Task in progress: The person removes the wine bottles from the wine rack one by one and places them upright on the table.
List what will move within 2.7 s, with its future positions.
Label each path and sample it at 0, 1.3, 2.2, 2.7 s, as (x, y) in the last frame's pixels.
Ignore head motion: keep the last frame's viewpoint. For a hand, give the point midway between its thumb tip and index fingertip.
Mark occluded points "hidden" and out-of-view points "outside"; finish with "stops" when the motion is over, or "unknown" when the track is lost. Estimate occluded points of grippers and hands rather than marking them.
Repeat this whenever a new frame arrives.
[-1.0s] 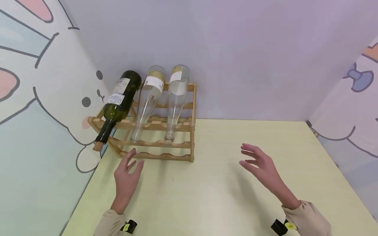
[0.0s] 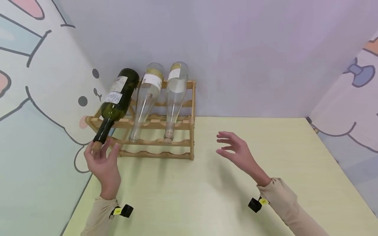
dark green wine bottle with cork: (116, 102) (116, 102) (114, 100) (109, 99)
left hand: (103, 144) (103, 127) (99, 119) (93, 110)
right hand: (219, 143) (188, 134) stops

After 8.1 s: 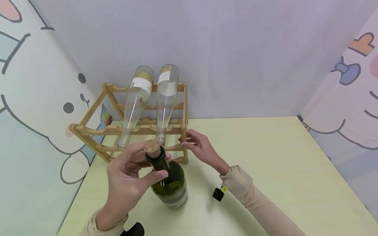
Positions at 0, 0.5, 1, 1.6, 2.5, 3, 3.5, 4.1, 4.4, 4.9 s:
dark green wine bottle with cork: (168, 180) (175, 183) (183, 186) (185, 184) stops
left hand: (160, 159) (172, 164) (183, 169) (187, 170) (174, 175) (151, 171) (121, 161) (82, 143) (71, 130) (80, 128)
right hand: (179, 140) (180, 139) (180, 140) (183, 141) (198, 150) (198, 166) (191, 176) (181, 176) stops

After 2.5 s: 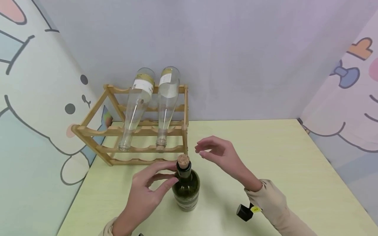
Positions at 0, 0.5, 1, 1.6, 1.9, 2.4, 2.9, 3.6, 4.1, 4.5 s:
dark green wine bottle with cork: (186, 186) (186, 186) (186, 186) (186, 186) (185, 184) (187, 184) (195, 176) (211, 164) (227, 152) (233, 144)
left hand: (175, 175) (152, 171) (122, 161) (84, 143) (73, 130) (82, 128) (83, 128) (85, 127) stops
right hand: (199, 151) (199, 167) (192, 176) (182, 176) (179, 177) (179, 177) (192, 169) (213, 151) (231, 135) (239, 125)

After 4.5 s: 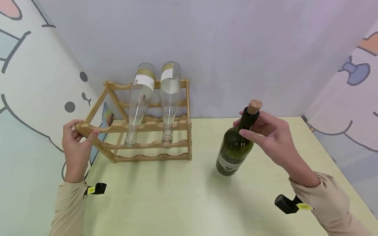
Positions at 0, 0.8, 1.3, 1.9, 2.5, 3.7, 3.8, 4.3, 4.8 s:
dark green wine bottle with cork: (237, 144) (240, 129) (241, 121) (240, 117) stops
left hand: (86, 125) (86, 125) (86, 124) (85, 124) (86, 125) (85, 125) (84, 125) (74, 125) (74, 125)
right hand: (243, 125) (246, 108) (247, 99) (246, 96) (246, 96) (253, 95) (254, 96) (255, 105) (241, 112)

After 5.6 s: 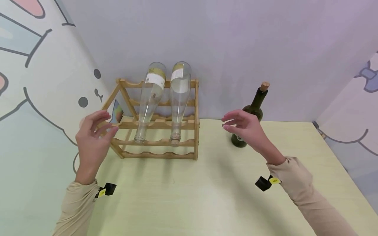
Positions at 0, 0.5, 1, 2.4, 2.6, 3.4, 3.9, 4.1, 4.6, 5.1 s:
clear glass bottle without cork: (151, 98) (151, 98) (151, 98) (151, 97) (151, 96) (150, 93) (147, 91) (145, 91) (135, 90) (127, 88)
left hand: (108, 120) (125, 121) (136, 124) (147, 124) (146, 123) (140, 115) (141, 107) (141, 105) (127, 103) (111, 96)
right hand: (226, 123) (210, 126) (198, 129) (193, 134) stops

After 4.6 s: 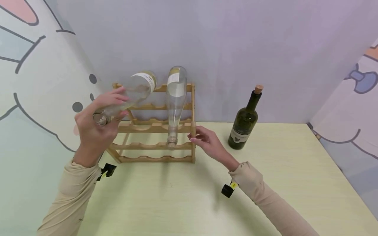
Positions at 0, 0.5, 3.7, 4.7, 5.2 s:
clear glass bottle without cork: (131, 94) (123, 92) hidden (136, 147) (146, 154)
left hand: (123, 106) (107, 100) unknown

